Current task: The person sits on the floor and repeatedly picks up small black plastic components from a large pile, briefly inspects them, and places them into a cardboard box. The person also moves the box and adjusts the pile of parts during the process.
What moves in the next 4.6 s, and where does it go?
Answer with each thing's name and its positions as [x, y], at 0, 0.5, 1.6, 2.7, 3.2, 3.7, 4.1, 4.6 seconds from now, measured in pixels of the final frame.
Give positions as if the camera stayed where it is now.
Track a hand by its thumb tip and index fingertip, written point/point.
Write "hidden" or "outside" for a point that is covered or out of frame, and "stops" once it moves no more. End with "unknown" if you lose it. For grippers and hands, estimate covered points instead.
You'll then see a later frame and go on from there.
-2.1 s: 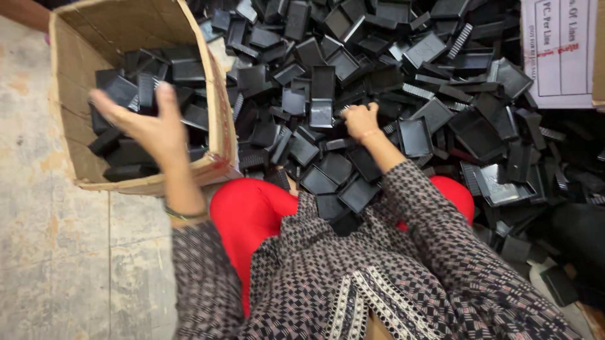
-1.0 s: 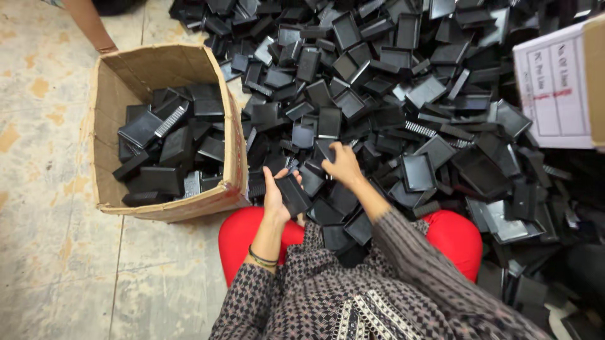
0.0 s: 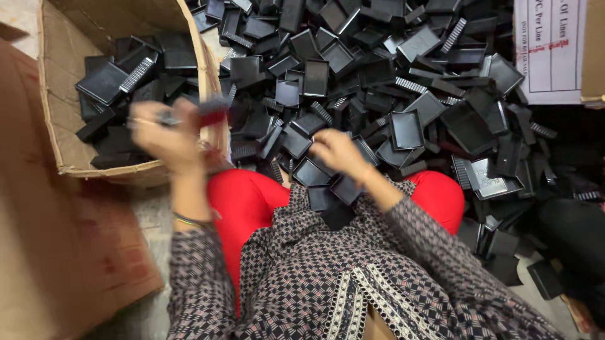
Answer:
small worn cardboard box of parts: [132, 85] [132, 85] [132, 85] [132, 85] [132, 85] [132, 85] [132, 85] [143, 107]
large empty cardboard box: [52, 227] [52, 227] [52, 227] [52, 227] [52, 227] [42, 224] outside [14, 228]
black plastic case half: [320, 154] [300, 149] [333, 147] [324, 138] [280, 107] hidden hidden hidden
black plastic case lid: hidden [306, 127] [337, 143] [327, 135] [282, 105] hidden hidden hidden
left hand: [192, 93]/[171, 110] [313, 146]/[285, 114] [325, 135]/[330, 135] [328, 158]/[324, 149] [283, 133]/[281, 136] [184, 189]/[162, 155] [27, 222]/[15, 212] [74, 137]/[66, 127]
right hand: [313, 146]/[314, 136] [310, 119]/[318, 114] [336, 165]/[350, 140] [342, 155]/[339, 144] [332, 132]/[338, 113] [337, 131]/[340, 115] [341, 132]/[343, 118] [343, 132]/[346, 119]

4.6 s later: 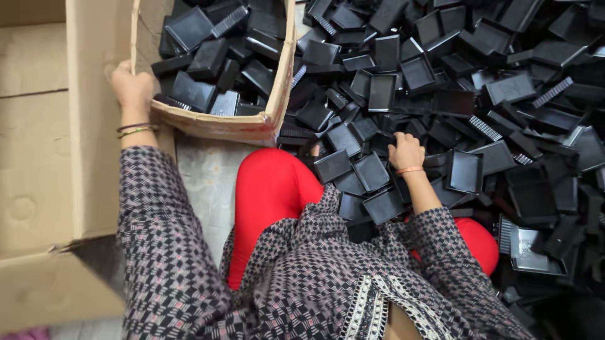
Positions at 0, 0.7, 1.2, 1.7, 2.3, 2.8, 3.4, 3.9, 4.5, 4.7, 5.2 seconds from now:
small worn cardboard box of parts: [216, 59] [239, 45] stops
black ribbed plastic case half: [401, 138] [422, 125] [268, 148] [320, 171] [365, 169] [364, 173] [242, 26] stops
black plastic case lid: hidden [393, 91] [393, 91] [402, 88] [396, 166] [368, 177] [244, 23] stops
glossy black plastic tray: [465, 172] [465, 172] [465, 172] [465, 172] [465, 172] [465, 172] [469, 159] [330, 159] [369, 171] [379, 169] [348, 172]
black ribbed plastic case half: hidden hidden hidden hidden hidden hidden hidden [424, 156] [419, 152] [383, 167] [350, 170]
left hand: [143, 64]/[139, 53] [204, 62]/[164, 47] [261, 128]/[263, 117] [321, 143]/[323, 137] [355, 132]/[374, 139] [363, 159]/[365, 136] [315, 39]/outside [317, 122]/[335, 118] [361, 127]/[385, 140] [367, 130]/[385, 137] [341, 128]/[322, 136]
right hand: [389, 147]/[396, 135] [414, 131]/[419, 126] [322, 107]/[330, 86] [397, 100]/[420, 74] [378, 180]/[396, 159] [363, 191]/[374, 167] [442, 168]/[448, 167] [407, 153]/[420, 147] [409, 167]/[428, 154] [373, 183]/[392, 163] [364, 197]/[372, 183]

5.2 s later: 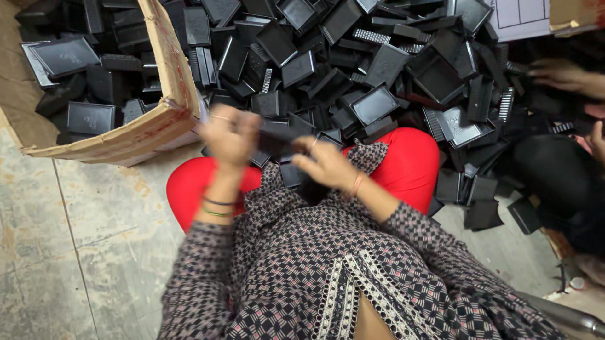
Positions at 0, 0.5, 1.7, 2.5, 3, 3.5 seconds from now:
glossy black plastic tray: [272, 142] [65, 32] hidden hidden hidden hidden
black ribbed plastic case half: [275, 139] [66, 29] hidden hidden hidden hidden
glossy black plastic tray: [374, 105] [329, 110] [332, 158] [301, 89] [294, 137] [322, 157]
flat black plastic case piece: hidden hidden [437, 188] [443, 236] [438, 264] [429, 273]
left hand: [237, 105]/[230, 121] [275, 114]/[279, 117] [330, 126]/[334, 116] [280, 33]/[296, 49] [279, 100]/[291, 104] [311, 124]/[317, 126]
right hand: [301, 156]/[303, 140] [319, 148]/[318, 142] [420, 209]/[436, 189] [417, 254]/[438, 250] [402, 251]/[426, 248] [376, 233]/[404, 217]

